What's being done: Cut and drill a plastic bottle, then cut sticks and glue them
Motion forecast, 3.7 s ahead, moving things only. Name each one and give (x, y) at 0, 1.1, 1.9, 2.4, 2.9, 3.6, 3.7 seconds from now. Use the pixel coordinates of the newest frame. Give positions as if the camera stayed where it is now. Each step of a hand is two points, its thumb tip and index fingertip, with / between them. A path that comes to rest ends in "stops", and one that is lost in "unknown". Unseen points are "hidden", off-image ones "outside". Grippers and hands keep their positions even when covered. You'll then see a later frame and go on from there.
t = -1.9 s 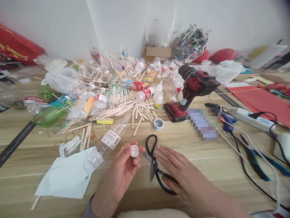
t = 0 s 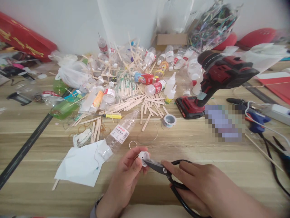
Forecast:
white plastic bottle cap: (144, 159) (142, 157) (141, 158) (138, 157) (141, 158) (138, 157) (139, 158)
black scissors: (169, 173) (170, 168) (167, 168) (167, 166) (166, 170) (170, 167) (169, 167)
left hand: (142, 156)/(145, 149) (142, 160)/(142, 147) (136, 155)/(141, 151) (131, 151)/(139, 151) (135, 153)/(141, 152) (131, 147)/(142, 152) (133, 146)/(143, 153)
right hand: (177, 179)/(161, 163) (175, 173)/(165, 158) (176, 172)/(163, 158) (175, 175)/(166, 161) (173, 180)/(166, 169) (172, 175)/(167, 162) (169, 176)/(167, 162)

